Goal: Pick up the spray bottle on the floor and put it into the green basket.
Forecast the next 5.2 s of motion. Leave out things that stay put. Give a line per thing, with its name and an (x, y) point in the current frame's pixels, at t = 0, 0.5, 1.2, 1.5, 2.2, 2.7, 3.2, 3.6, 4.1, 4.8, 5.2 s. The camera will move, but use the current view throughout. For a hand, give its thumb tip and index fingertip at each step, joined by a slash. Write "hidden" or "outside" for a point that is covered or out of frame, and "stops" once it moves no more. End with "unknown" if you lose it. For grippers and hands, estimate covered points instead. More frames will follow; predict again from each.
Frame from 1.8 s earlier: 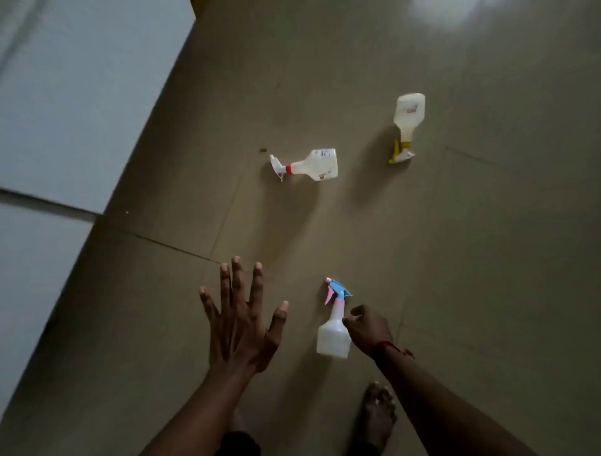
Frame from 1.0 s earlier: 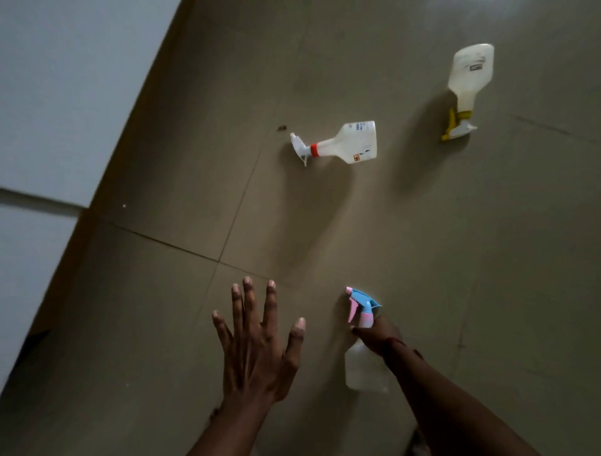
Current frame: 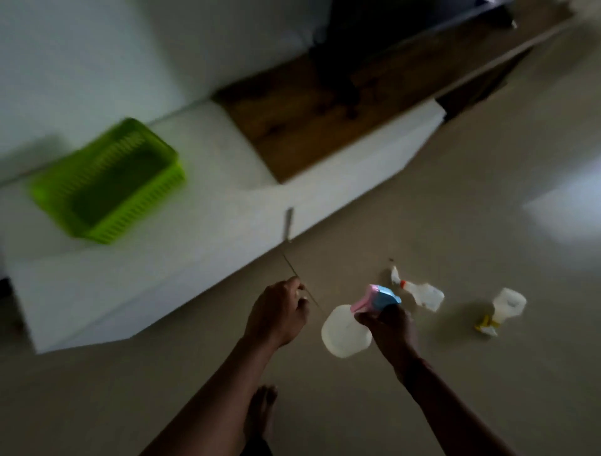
spray bottle with blue and pink nozzle: (353, 323) (146, 256) (75, 179) (80, 189) (85, 210) stops
green plastic basket: (110, 182) (110, 182) (110, 182) (110, 182) (118, 182) (134, 208) (136, 213) stops
left hand: (305, 297)/(306, 286) (24, 252)/(36, 241) outside/(5, 215) (21, 209)/(25, 212) (65, 216)/(51, 225) (46, 240)/(47, 231) (48, 239)/(35, 239) (37, 246)/(34, 245) (275, 268)/(269, 265) (447, 287)/(447, 284) (433, 244)/(430, 244)
right hand: (357, 319)/(358, 308) (107, 237)/(114, 220) (33, 167)/(42, 153) (44, 176)/(50, 162) (143, 150)/(148, 132) (180, 189)/(184, 189) (155, 181)/(167, 163) (174, 192)/(182, 154) (386, 284)/(400, 248) (502, 329)/(497, 307) (463, 276)/(459, 269)

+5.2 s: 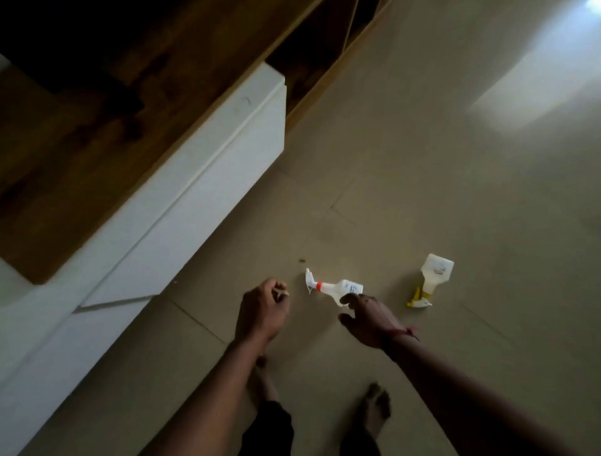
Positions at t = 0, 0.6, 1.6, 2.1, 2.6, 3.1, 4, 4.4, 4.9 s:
white spray bottle with red collar: (340, 291) (336, 289) (227, 320) outside outside outside outside stops
left hand: (285, 293)/(286, 290) (278, 292)/(279, 288) (123, 317)/(129, 298) outside outside outside outside outside outside
right hand: (340, 315)/(340, 299) (329, 293)/(329, 285) (197, 293)/(202, 281) outside outside outside outside outside outside/(144, 451)

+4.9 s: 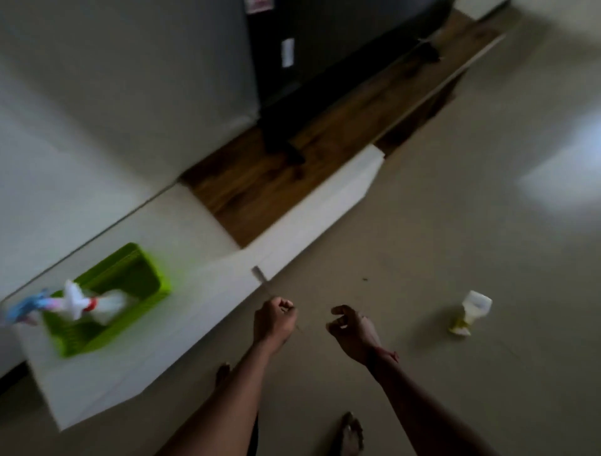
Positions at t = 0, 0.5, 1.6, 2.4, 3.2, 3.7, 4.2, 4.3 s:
spray bottle with yellow nozzle: (473, 309) (473, 309) (477, 305) (477, 301) (383, 222) (239, 238) (116, 250) (107, 255)
left hand: (295, 311)/(294, 312) (460, 320)/(455, 323) (456, 301)/(459, 302) (444, 283)/(445, 287) (319, 249)/(320, 246) (167, 300)/(167, 299) (64, 300)/(67, 301) (41, 308)/(50, 308)
right hand: (328, 326)/(331, 313) (507, 356)/(505, 345) (485, 320)/(478, 314) (482, 288)/(481, 285) (387, 179)/(382, 189) (225, 204)/(220, 203) (100, 239)/(95, 224) (88, 243)/(91, 229)

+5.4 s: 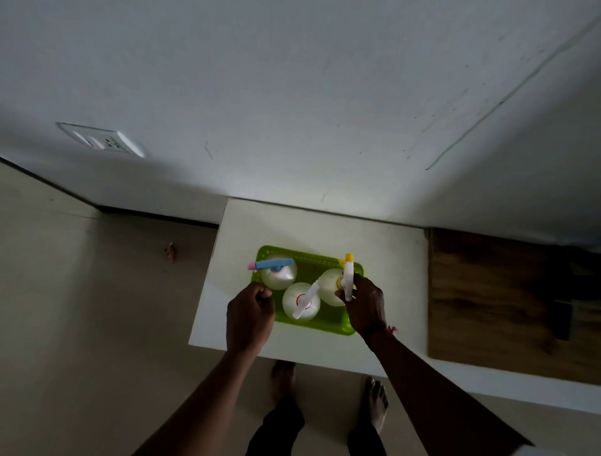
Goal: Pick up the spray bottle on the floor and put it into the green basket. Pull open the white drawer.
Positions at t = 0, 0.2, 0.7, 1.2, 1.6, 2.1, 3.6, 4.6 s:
white drawer: (502, 379) (502, 379) (502, 379) (502, 379) (502, 379) (489, 377) (494, 389) (505, 449)
left hand: (266, 295)/(269, 295) (269, 296)/(272, 297) (276, 315)/(280, 317) outside/(502, 455) outside/(537, 451) outside/(513, 407) outside/(509, 422) outside
right hand: (341, 293)/(343, 284) (349, 300)/(346, 277) (403, 347)/(403, 308) outside/(585, 443) outside (569, 450)/(572, 412) outside/(546, 419) outside

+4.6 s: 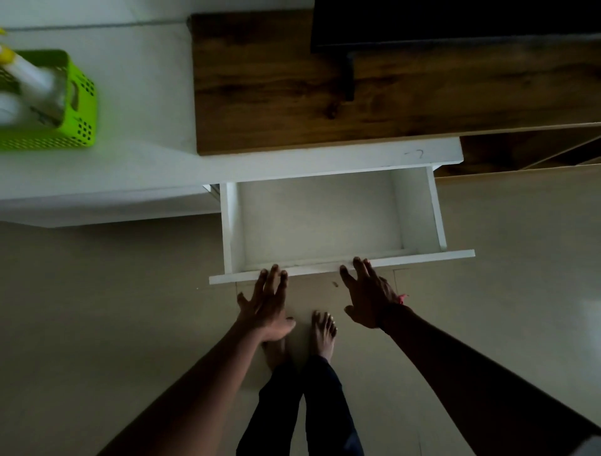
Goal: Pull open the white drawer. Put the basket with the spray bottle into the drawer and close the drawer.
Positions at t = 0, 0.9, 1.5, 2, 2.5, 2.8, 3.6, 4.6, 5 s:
green plastic basket: (39, 103) (39, 103) (39, 103) (39, 115) (92, 165) (154, 197) (308, 221) (312, 238) (310, 238)
white drawer: (338, 249) (341, 264) stops
left hand: (293, 321)/(283, 269) (183, 253)/(167, 223) outside outside outside (61, 223)/(61, 231) (251, 250)/(246, 244) (279, 263)/(268, 255) (273, 264)/(264, 254)
right hand: (347, 304)/(344, 261) (218, 250)/(227, 205) (48, 121)/(86, 122) (69, 134)/(78, 138) (140, 187)/(130, 190) (209, 228)/(196, 223) (359, 248)/(358, 237) (357, 251)/(361, 249) (354, 254)/(356, 247)

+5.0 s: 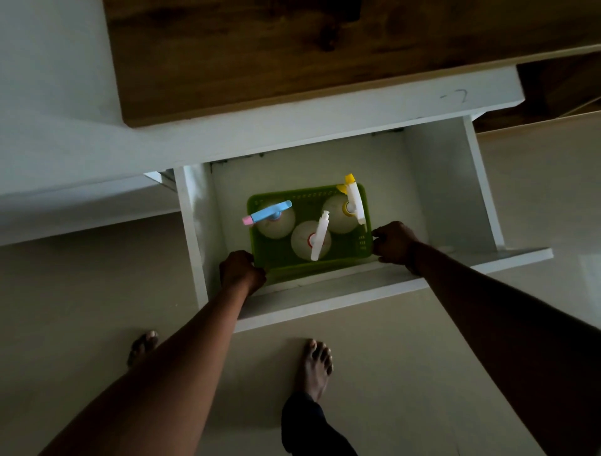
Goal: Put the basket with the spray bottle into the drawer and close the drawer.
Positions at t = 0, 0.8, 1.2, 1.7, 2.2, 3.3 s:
white drawer: (357, 270) (357, 270) (352, 265) (346, 216) (339, 178) (335, 158)
left hand: (266, 273)/(253, 260) (281, 377)/(274, 316) (302, 389)/(277, 308) (291, 323)/(262, 245) (281, 255)/(254, 186) (232, 211)/(234, 164)
right hand: (371, 248)/(372, 237) (366, 327)/(373, 292) (344, 324)/(376, 276) (341, 276)/(357, 220) (316, 229)/(340, 170) (290, 192)/(298, 147)

